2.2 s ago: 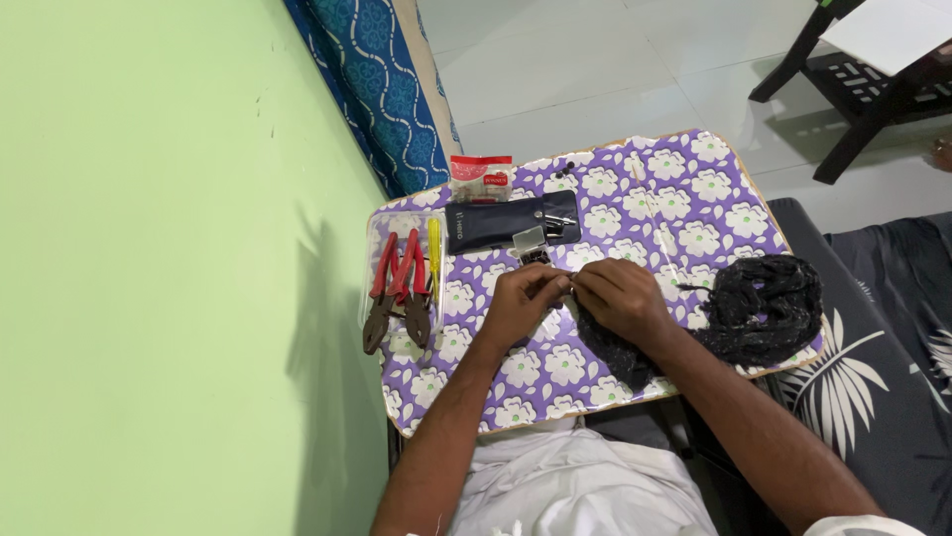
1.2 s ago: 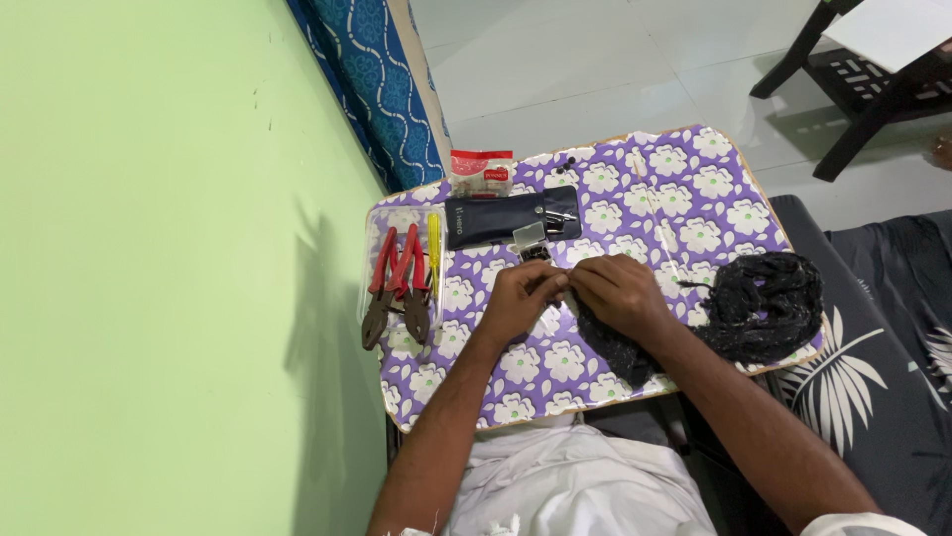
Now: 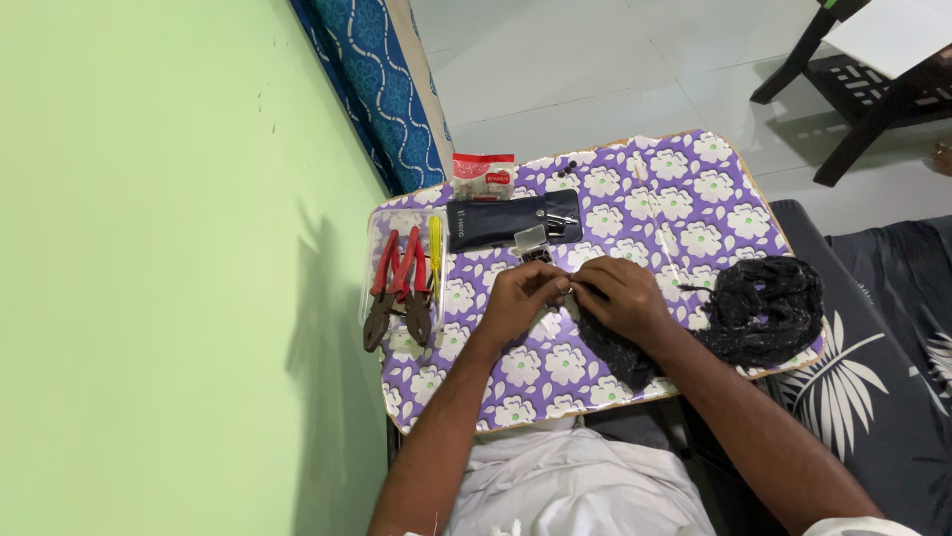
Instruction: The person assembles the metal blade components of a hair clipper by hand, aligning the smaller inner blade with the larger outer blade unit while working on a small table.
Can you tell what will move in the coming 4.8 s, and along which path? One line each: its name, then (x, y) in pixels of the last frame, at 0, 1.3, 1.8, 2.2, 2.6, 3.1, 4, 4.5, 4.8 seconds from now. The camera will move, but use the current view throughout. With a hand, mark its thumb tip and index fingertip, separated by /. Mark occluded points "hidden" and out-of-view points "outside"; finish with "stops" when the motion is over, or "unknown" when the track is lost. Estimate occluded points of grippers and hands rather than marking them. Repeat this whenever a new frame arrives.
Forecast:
small black bead: hidden hidden hidden (563, 328) (573, 422) hidden hidden hidden hidden
left hand: (563, 286)/(567, 279) (563, 291)/(563, 282) (563, 289)/(561, 281) (558, 277)/(556, 270) (582, 402)/(573, 366) (581, 386)/(591, 375) (583, 450)/(583, 440) (591, 310)/(593, 296) (552, 273)/(549, 260)
right hand: (575, 288)/(579, 277) (573, 289)/(575, 279) (572, 283)/(573, 274) (573, 279)/(574, 271) stops

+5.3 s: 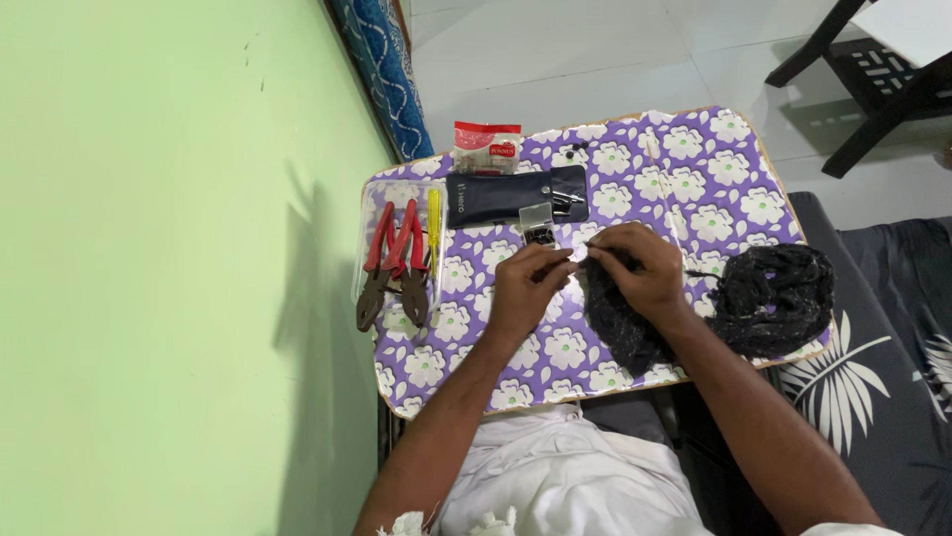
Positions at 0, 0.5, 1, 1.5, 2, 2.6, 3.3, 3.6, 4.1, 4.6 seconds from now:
right hand: (594, 249)/(598, 240) (583, 268)/(575, 252) (587, 275)/(585, 262) (583, 270)/(585, 257) (586, 275)/(587, 260) (588, 272)/(589, 258) (592, 264)/(591, 253) (592, 265)/(593, 256) (586, 268)/(589, 258) (584, 277)/(588, 267)

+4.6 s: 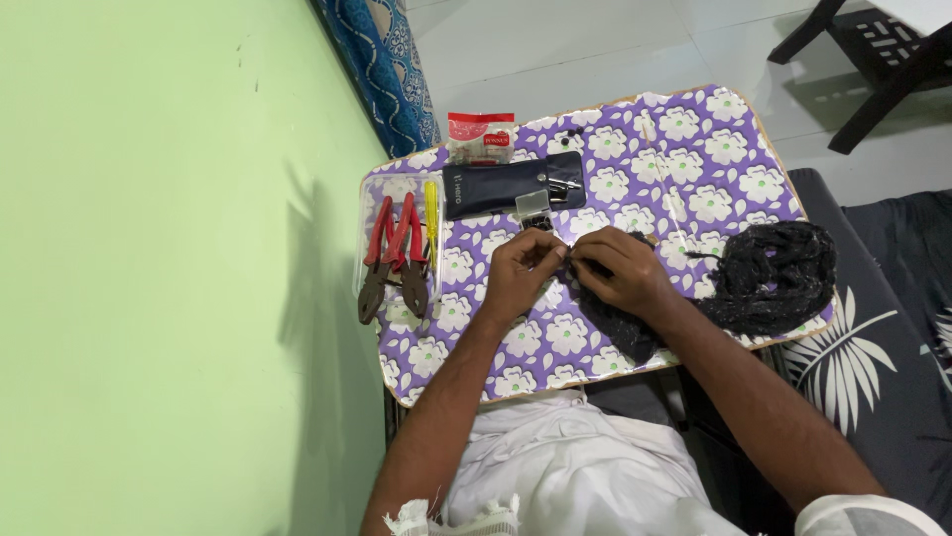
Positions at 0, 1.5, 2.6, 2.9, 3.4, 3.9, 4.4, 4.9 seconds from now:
black glittery scarf: (622, 325) (621, 324) (631, 300) stops
left hand: (563, 254)/(564, 251) (566, 257)/(566, 251) (567, 242)/(523, 201) (561, 244)/(526, 194) (552, 236)/(526, 192) (554, 237)/(529, 195) stops
right hand: (577, 264)/(580, 253) (577, 261)/(578, 248) (621, 128)/(626, 127) (617, 114)/(623, 115) (603, 146)/(607, 142) (557, 225)/(556, 216) (551, 221)/(556, 213) (573, 214)/(575, 209)

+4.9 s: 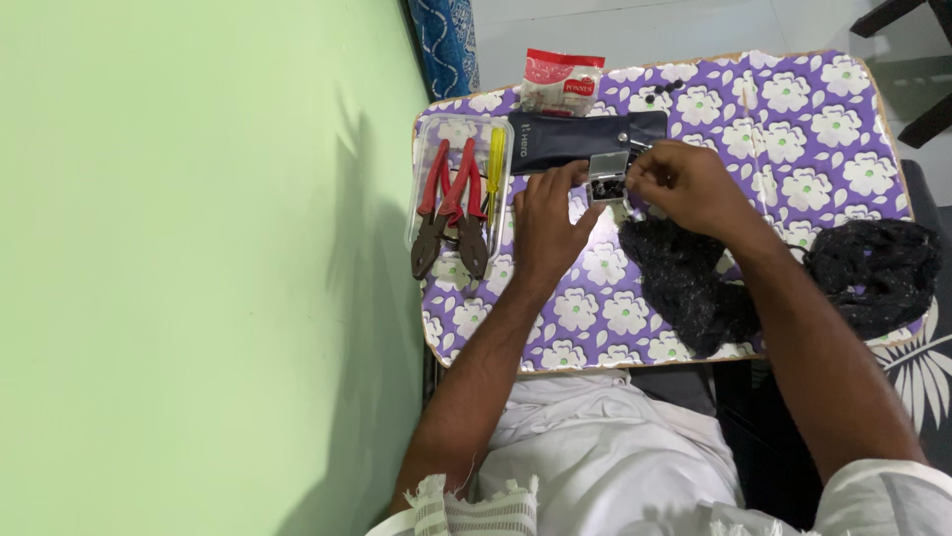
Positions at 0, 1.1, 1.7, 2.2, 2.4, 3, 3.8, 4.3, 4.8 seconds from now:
black glittery scarf: (684, 286) (690, 310) (686, 300) (688, 290) (683, 296) (682, 303) (680, 302) (679, 304) (676, 295)
left hand: (604, 210)/(585, 165) (625, 205)/(626, 186) (636, 227)/(642, 208) (630, 222)/(635, 200) (631, 232)/(637, 213) (626, 239)/(639, 216) (623, 229)/(628, 212) (627, 239)/(641, 216) (622, 231)/(630, 211)
right hand: (631, 185)/(634, 180) (647, 229)/(654, 218) (648, 223)/(650, 208) (673, 204)/(681, 199) (653, 213)/(663, 203) (639, 229)/(641, 217) (636, 226)/(644, 209) (637, 232)/(644, 221) (655, 209)/(661, 203)

